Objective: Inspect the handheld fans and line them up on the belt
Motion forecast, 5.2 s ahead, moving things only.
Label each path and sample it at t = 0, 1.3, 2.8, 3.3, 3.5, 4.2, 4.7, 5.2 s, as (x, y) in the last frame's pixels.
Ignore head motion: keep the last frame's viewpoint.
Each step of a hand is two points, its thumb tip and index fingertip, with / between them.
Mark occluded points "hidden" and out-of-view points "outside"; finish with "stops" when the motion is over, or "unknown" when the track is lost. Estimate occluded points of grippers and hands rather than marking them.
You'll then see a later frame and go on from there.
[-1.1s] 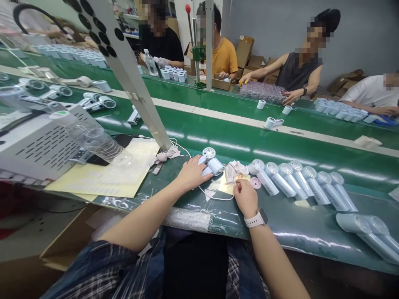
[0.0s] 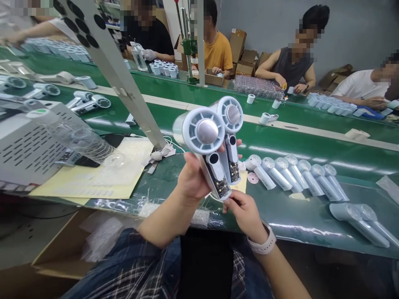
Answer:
light blue handheld fan: (208, 149) (198, 169) (202, 186) (200, 188) (201, 191) (199, 193) (204, 188) (205, 188)
light blue handheld fan: (229, 137) (213, 157) (206, 160) stops
clear plastic water bottle: (86, 141) (86, 141) (86, 141) (86, 141) (86, 141) (86, 141) (70, 137) (2, 156)
white charging cable: (213, 198) (199, 205) (182, 188) stops
left hand: (190, 152)/(225, 154) (179, 166)/(208, 175) (111, 189)/(117, 187) (112, 191)/(114, 195) (147, 183)/(147, 186) (153, 173)/(153, 163) (102, 154)/(65, 143) (51, 168)/(12, 166)
right hand: (222, 197)/(222, 206) (211, 198)/(209, 210) (196, 198)/(200, 195) (195, 203)/(200, 199) (194, 208)/(201, 200) (195, 207)/(201, 197) (200, 198)/(205, 195) (201, 198)/(205, 195)

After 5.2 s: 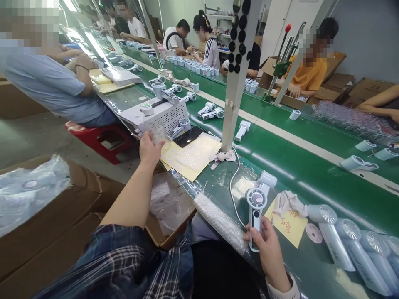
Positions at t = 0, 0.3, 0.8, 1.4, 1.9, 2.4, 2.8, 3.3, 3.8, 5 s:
light blue handheld fan: (256, 214) (256, 215) (257, 216) (265, 219) (269, 218) (268, 217) (265, 218) (259, 216) (237, 212) (261, 222)
bubble wrap pouch: (196, 153) (196, 153) (201, 151) (229, 191) (218, 164) (221, 196) (222, 179) (224, 178) (223, 175) (264, 180)
left hand: (165, 141)/(152, 132) (166, 141)/(141, 130) (195, 161)/(195, 163) (226, 196)/(223, 199) (207, 148)/(209, 138) (227, 181)/(217, 191) (230, 189)/(230, 191) (229, 200)/(230, 204) (231, 187)/(236, 184) (245, 205)/(252, 189)
right hand: (251, 224)/(252, 221) (252, 225)/(252, 223) (253, 226)/(252, 221) (263, 231)/(257, 229) (267, 229)/(259, 229) (265, 229)/(257, 229) (261, 231)/(255, 229) (255, 232)/(250, 228) (239, 229)/(236, 216) (269, 225)/(257, 222)

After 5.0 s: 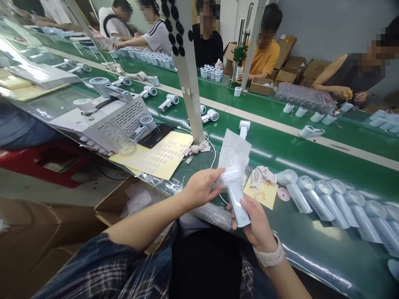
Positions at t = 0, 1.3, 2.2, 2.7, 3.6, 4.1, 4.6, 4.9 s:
light blue handheld fan: (236, 196) (39, 238) hidden hidden hidden hidden hidden hidden
light blue handheld fan: (240, 166) (240, 166) (237, 174) (234, 153) (232, 158) (224, 154) (225, 156) (226, 157)
light blue handheld fan: (244, 129) (244, 129) (244, 129) (255, 133) (246, 155) (230, 146) stops
bubble wrap pouch: (233, 159) (56, 233) hidden hidden hidden hidden hidden hidden
white charging cable: (220, 193) (220, 193) (230, 209) (231, 207) (229, 208) (215, 199) stops
left hand: (221, 186)/(224, 170) outside/(13, 224) (243, 176)/(236, 151) (236, 153)/(236, 148) (224, 146)/(239, 160) (213, 144)/(231, 159) (214, 148)/(233, 162) (215, 150)/(233, 163)
right hand: (242, 196)/(234, 198) (239, 182)/(245, 176) (253, 175)/(249, 172) (254, 147)/(250, 144) (250, 197)/(251, 202) (228, 186)/(227, 193) (232, 184)/(231, 196) (233, 184)/(230, 195)

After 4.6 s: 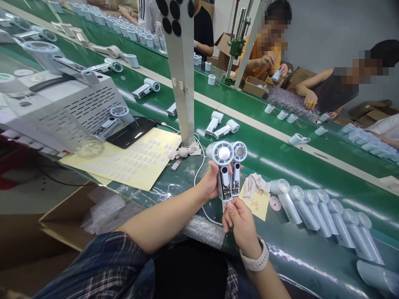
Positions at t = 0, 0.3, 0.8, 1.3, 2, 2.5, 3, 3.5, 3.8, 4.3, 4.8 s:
light blue handheld fan: (224, 169) (224, 170) (218, 165) (220, 169) (236, 184) (238, 183) (244, 188) (252, 192) (251, 195) (259, 206) (251, 193)
light blue handheld fan: (238, 167) (237, 168) (234, 165) (236, 167) (248, 183) (249, 185) hidden hidden hidden hidden hidden
white charging cable: (210, 219) (209, 221) (210, 222) (213, 218) (216, 233) (222, 234) stops
left hand: (212, 162)/(230, 174) (213, 163)/(230, 175) (207, 154)/(226, 169) (206, 156)/(228, 173) (230, 168)/(242, 180) (237, 175)/(246, 179) (148, 159)/(145, 155) (133, 169)/(129, 176) (140, 168)/(136, 172) (255, 239)/(244, 234) (251, 225)/(238, 223)
right hand: (229, 201)/(226, 211) (230, 200)/(224, 210) (227, 202)/(222, 211) (232, 200)/(229, 210) (239, 199)/(243, 184) (242, 206)/(241, 190) (231, 221)/(234, 199) (231, 226)/(242, 202) (232, 226)/(242, 202) (246, 244)/(243, 221) (231, 229)/(238, 213)

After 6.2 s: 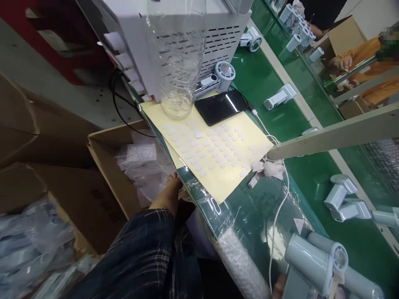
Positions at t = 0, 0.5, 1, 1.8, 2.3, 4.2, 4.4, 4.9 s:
light blue handheld fan: hidden hidden (288, 262) (304, 287) (270, 258) hidden hidden hidden
light blue handheld fan: (329, 257) (329, 257) (329, 257) (329, 257) (329, 257) (329, 257) (329, 257) (324, 286)
light blue handheld fan: (350, 211) (350, 211) (350, 211) (350, 211) (350, 211) (350, 211) (350, 211) outside
light blue handheld fan: (339, 191) (339, 191) (339, 191) (339, 191) (339, 191) (339, 191) (339, 191) (392, 249)
bubble wrap pouch: hidden hidden (149, 274) (262, 207) (266, 226) hidden hidden hidden
white charging cable: (272, 241) (272, 241) (272, 241) (272, 241) (272, 241) (272, 241) (272, 241) outside

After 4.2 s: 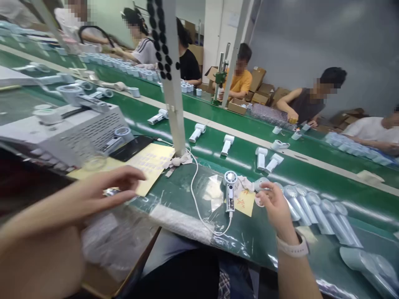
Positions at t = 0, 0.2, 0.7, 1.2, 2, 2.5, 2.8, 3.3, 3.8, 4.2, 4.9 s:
light blue handheld fan: (230, 189) (230, 189) (231, 195) (211, 160) (211, 162) (209, 163) (210, 164) (207, 163) (202, 160) (209, 167) (203, 161)
light blue handheld fan: (274, 163) (274, 163) (272, 158) (228, 176) (226, 163) (227, 165) (228, 165) (226, 165) (222, 163) (228, 167) (217, 162)
light blue handheld fan: (261, 157) (261, 157) (260, 156) (226, 167) hidden hidden hidden hidden hidden hidden (215, 159)
white charging cable: (209, 228) (209, 228) (223, 238) (202, 211) (202, 220) (188, 237) (193, 225) (201, 205) (200, 209) (203, 209) (205, 214)
right hand: (261, 189)/(261, 183) (275, 170)/(277, 165) (256, 161)/(260, 164) (226, 175)/(228, 183) (219, 195)/(218, 194) (196, 227)/(198, 210) unknown

